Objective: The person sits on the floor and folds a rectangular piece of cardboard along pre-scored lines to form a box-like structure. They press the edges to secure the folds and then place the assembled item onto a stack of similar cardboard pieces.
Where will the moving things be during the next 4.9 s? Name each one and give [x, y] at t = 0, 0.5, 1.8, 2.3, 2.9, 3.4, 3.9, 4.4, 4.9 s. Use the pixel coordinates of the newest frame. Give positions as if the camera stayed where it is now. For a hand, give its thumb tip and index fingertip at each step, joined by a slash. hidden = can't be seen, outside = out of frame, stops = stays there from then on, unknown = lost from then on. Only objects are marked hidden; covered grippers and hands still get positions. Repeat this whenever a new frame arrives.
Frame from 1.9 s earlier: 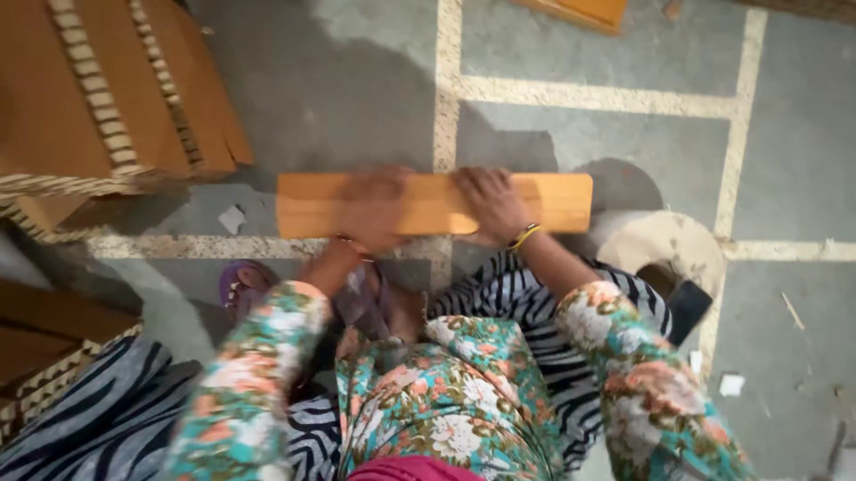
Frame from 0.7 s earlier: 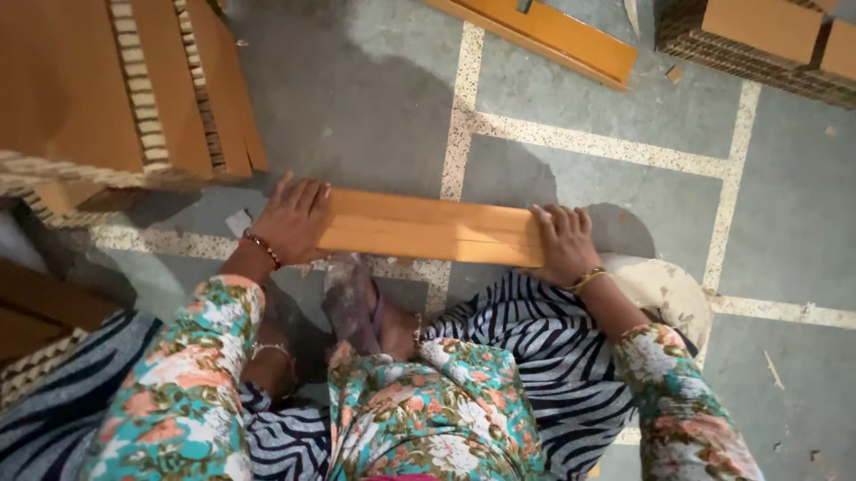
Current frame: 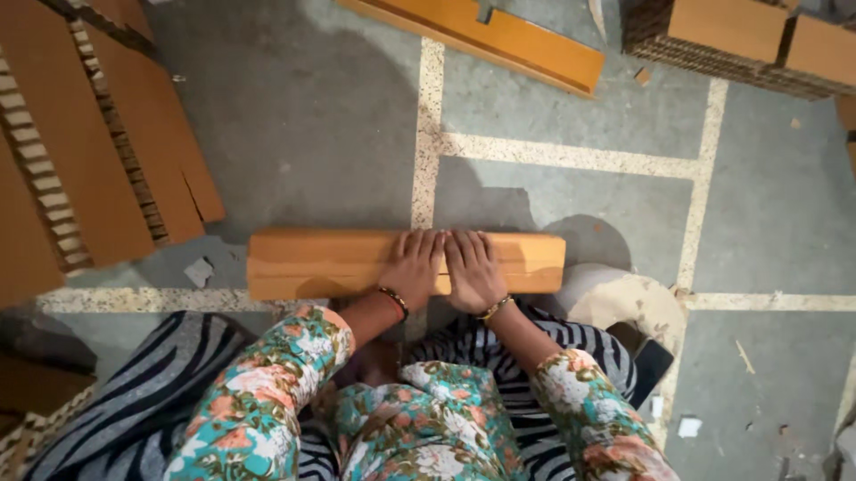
left hand: [433, 270]/[439, 235] [438, 293]/[437, 236] [347, 300]/[334, 234] [407, 277]/[408, 229] [414, 289]/[406, 228] [345, 304]/[337, 233] [349, 297]/[336, 235] [385, 300]/[383, 232] [414, 282]/[422, 234]
right hand: [441, 284]/[449, 237] [434, 297]/[447, 238] [476, 296]/[487, 227] [421, 293]/[433, 230] [416, 295]/[433, 232] [491, 298]/[497, 235] [495, 297]/[496, 232] [465, 299]/[469, 232] [428, 282]/[435, 231]

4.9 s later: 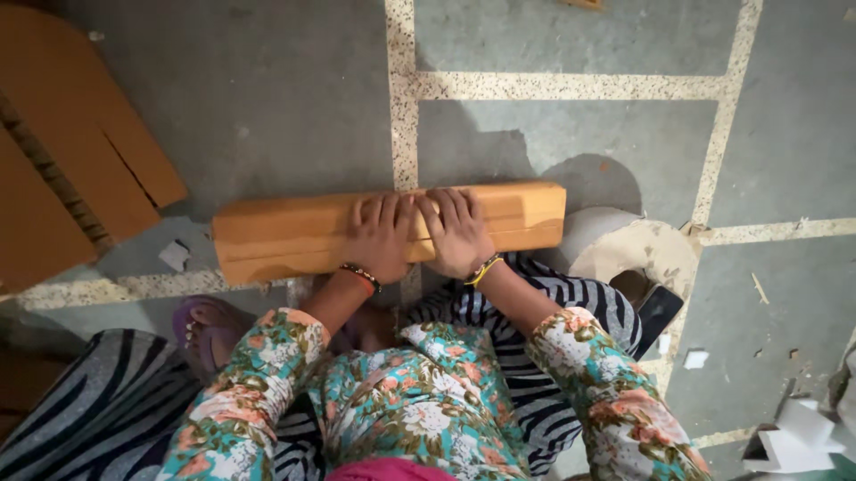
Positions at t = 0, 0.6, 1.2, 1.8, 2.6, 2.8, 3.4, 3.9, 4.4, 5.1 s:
left hand: [405, 248]/[408, 196] [350, 267]/[344, 202] [283, 278]/[264, 212] [330, 278]/[296, 207] [403, 249]/[394, 194] [403, 253]/[397, 193] [268, 276]/[278, 212] [268, 282]/[278, 215] [395, 254]/[396, 196] [408, 241]/[405, 196]
right hand: [419, 249]/[421, 194] [470, 257]/[452, 194] [508, 241]/[491, 190] [475, 261]/[468, 191] [415, 249]/[405, 197] [426, 230]/[408, 192] [533, 249]/[525, 187] [535, 241]/[527, 186] [439, 245]/[421, 194] [426, 251]/[416, 197]

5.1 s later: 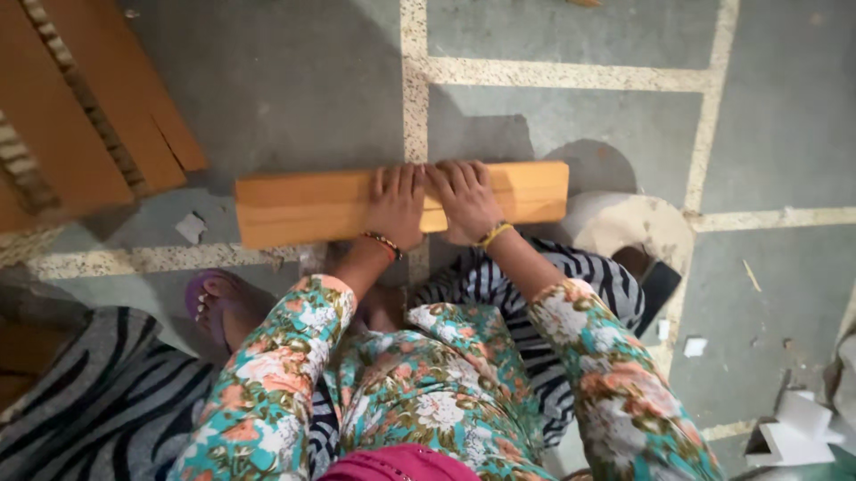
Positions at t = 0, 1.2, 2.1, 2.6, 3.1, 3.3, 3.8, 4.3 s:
long folded cardboard box: [404, 202] [422, 195] [541, 348] hidden hidden hidden hidden hidden
left hand: [419, 212]/[417, 167] [318, 248]/[316, 180] [392, 330]/[384, 317] unknown
right hand: [438, 219]/[429, 164] [535, 216]/[535, 153] [641, 285]/[694, 282] [588, 252]/[604, 242] [545, 265]/[554, 250] [536, 259]/[543, 242] [519, 292]/[517, 280] [566, 320]/[578, 307]

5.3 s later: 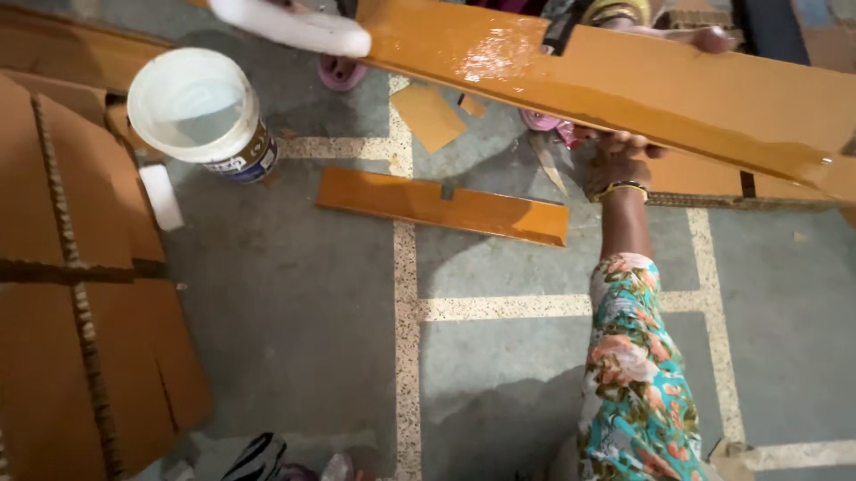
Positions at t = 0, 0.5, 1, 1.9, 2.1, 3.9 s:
notched honeycomb cardboard block: [725, 180] [740, 255] [740, 258] [768, 368] [773, 368] [402, 460]
glossy orange notched cardboard sheet: [443, 207] [443, 207] [443, 207] [443, 207] [443, 207] [435, 248]
right hand: [592, 176]/[608, 134] [613, 277]/[628, 247] [601, 280]/[642, 238] [583, 353]/[597, 332] [596, 345]/[621, 305] [427, 258]/[429, 258]

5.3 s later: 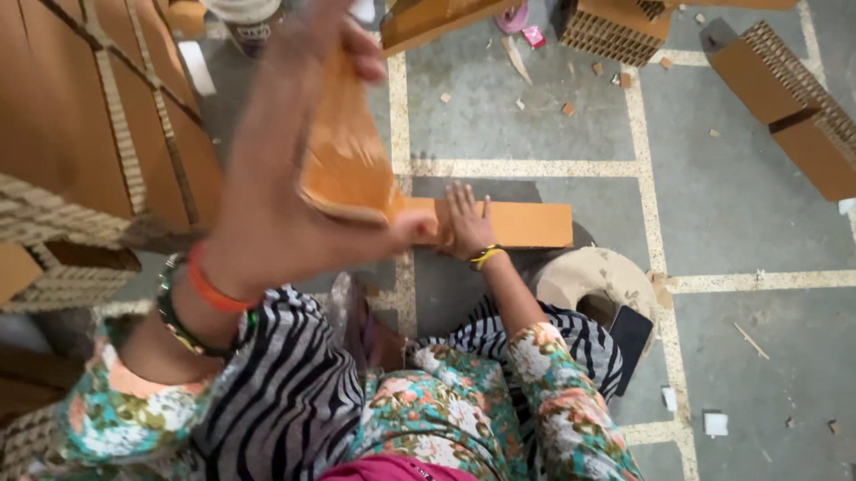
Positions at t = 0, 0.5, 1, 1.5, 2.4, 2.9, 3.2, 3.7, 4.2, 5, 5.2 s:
notched honeycomb cardboard block: [461, 223] [475, 183] [467, 177] stops
glossy orange notched cardboard sheet: [345, 147] [431, 155] [468, 227] [453, 249] [372, 252] [429, 280] [435, 284] [379, 238] [411, 275] [390, 282] [366, 238]
left hand: [426, 220]/[361, 22] [489, 232]/[490, 67] [489, 287]/[516, 130] [466, 269]/[486, 221] [385, 293]/[370, 252] [411, 306]/[421, 262] [416, 292]/[425, 262] [396, 283]/[388, 257] [397, 304]/[409, 250] [397, 285]/[402, 262] [393, 280]/[387, 258]
right hand: [438, 248]/[449, 186] [462, 188]/[472, 163] [446, 259]/[505, 154] [454, 256]/[484, 227] [393, 306]/[437, 214] [417, 291]/[446, 265] [434, 263]/[458, 266] [389, 289]/[428, 222] [415, 298]/[427, 227] [403, 278]/[427, 253] [387, 288]/[420, 225]

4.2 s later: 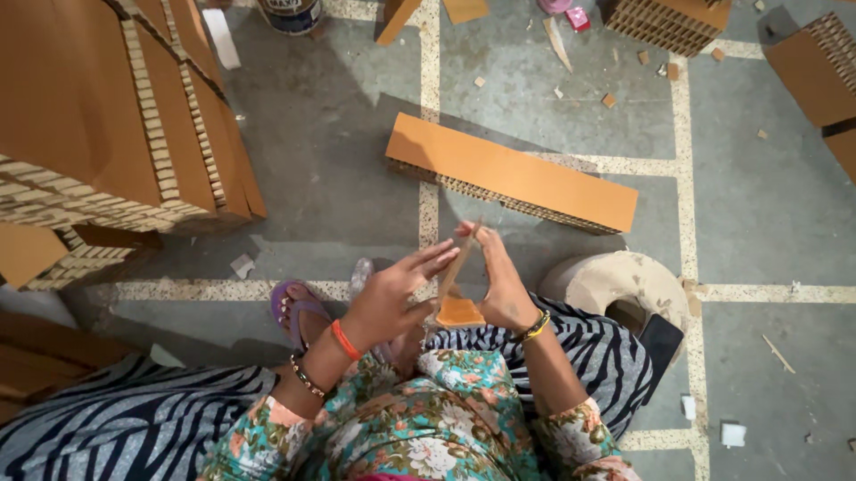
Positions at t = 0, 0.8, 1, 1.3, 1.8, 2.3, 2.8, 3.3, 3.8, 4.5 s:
glossy orange notched cardboard sheet: [455, 281] [426, 283] [404, 236] [413, 298] [411, 321] [373, 212] [509, 211] [400, 216] [450, 295] [419, 240]
left hand: [435, 307]/[452, 253] [433, 285]/[439, 261] [429, 279]/[424, 256] [425, 291]/[434, 265] [429, 285]/[431, 256] [365, 233]/[366, 225] [446, 290]/[441, 291] [439, 290]/[440, 234] [429, 302]/[421, 216] [444, 306]/[412, 209]
right hand: [450, 299]/[469, 226] [435, 274]/[462, 250] [421, 286]/[459, 223] [432, 294]/[440, 244] [428, 265]/[438, 250] [435, 276]/[436, 247] [510, 253]/[524, 232] [435, 283]/[443, 240] [445, 292]/[444, 246] [452, 297]/[451, 256]

